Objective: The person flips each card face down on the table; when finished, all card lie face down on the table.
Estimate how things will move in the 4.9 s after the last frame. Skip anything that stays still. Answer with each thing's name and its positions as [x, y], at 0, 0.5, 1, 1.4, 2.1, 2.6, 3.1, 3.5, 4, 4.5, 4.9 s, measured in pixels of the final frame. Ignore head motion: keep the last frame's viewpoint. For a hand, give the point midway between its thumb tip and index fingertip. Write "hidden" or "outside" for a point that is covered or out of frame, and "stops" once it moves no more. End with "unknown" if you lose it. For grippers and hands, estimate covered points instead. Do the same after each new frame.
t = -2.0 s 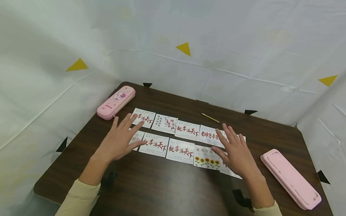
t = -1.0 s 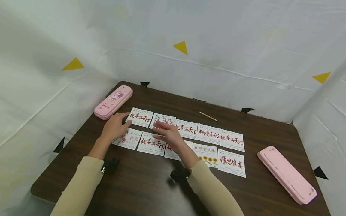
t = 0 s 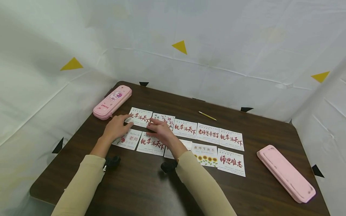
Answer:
left hand: [135, 118] [134, 118] [132, 115] [129, 114] [130, 110] [127, 108] [128, 109] stops
right hand: [152, 122] [152, 122] [151, 122] [151, 121] [153, 118] [153, 117] [151, 119] [150, 120] [149, 120] [150, 119] [158, 119]

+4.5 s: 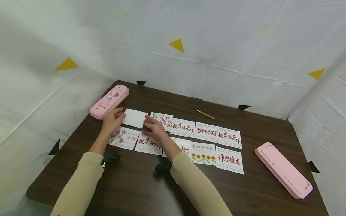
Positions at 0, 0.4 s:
right hand: [148, 119] [156, 118]

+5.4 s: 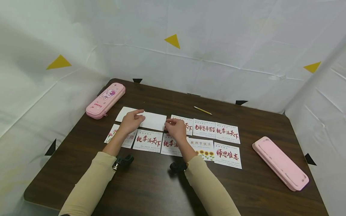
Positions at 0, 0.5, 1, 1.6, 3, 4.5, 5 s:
left hand: [147, 113] [147, 113] [157, 114] [171, 120] [171, 119] [170, 113] [169, 115]
right hand: [167, 121] [168, 121] [184, 120] [194, 126] [193, 124] stops

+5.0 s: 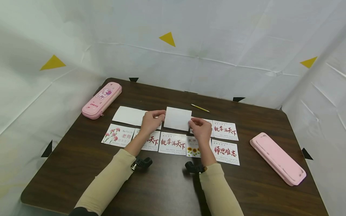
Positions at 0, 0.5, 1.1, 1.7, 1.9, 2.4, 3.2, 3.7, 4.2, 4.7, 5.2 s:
left hand: [166, 113] [167, 116] [168, 117] [170, 117] [173, 118] [190, 122] [192, 122] [192, 122] [192, 122] [192, 121] [189, 117]
right hand: [191, 120] [189, 123] [187, 123] [191, 121] [202, 121] [208, 125] [215, 125] [214, 125] [214, 124] [213, 125] [215, 123]

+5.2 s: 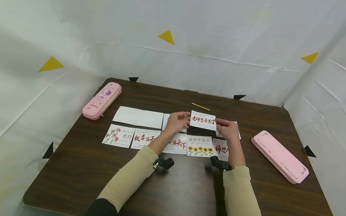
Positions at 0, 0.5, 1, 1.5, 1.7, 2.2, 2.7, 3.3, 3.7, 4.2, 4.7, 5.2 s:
left hand: [189, 116] [190, 115] [190, 116] [190, 117] [190, 117] [191, 119] [193, 120] [193, 119] [201, 121] [218, 125] stops
right hand: [216, 121] [214, 120] [215, 122] [213, 124] [213, 125] [213, 124] [213, 124] [214, 124] [231, 123] [240, 128] [240, 130] [241, 131]

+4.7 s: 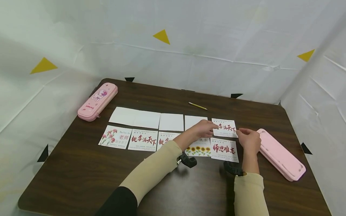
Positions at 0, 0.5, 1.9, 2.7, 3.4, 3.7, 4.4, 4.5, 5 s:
left hand: [215, 125] [215, 123] [213, 119] [213, 118] [212, 118] [213, 118] [211, 117] [210, 116] [172, 117]
right hand: [237, 129] [238, 130] [237, 121] [235, 124] [234, 126] [235, 126] [235, 126] [235, 125] [203, 121]

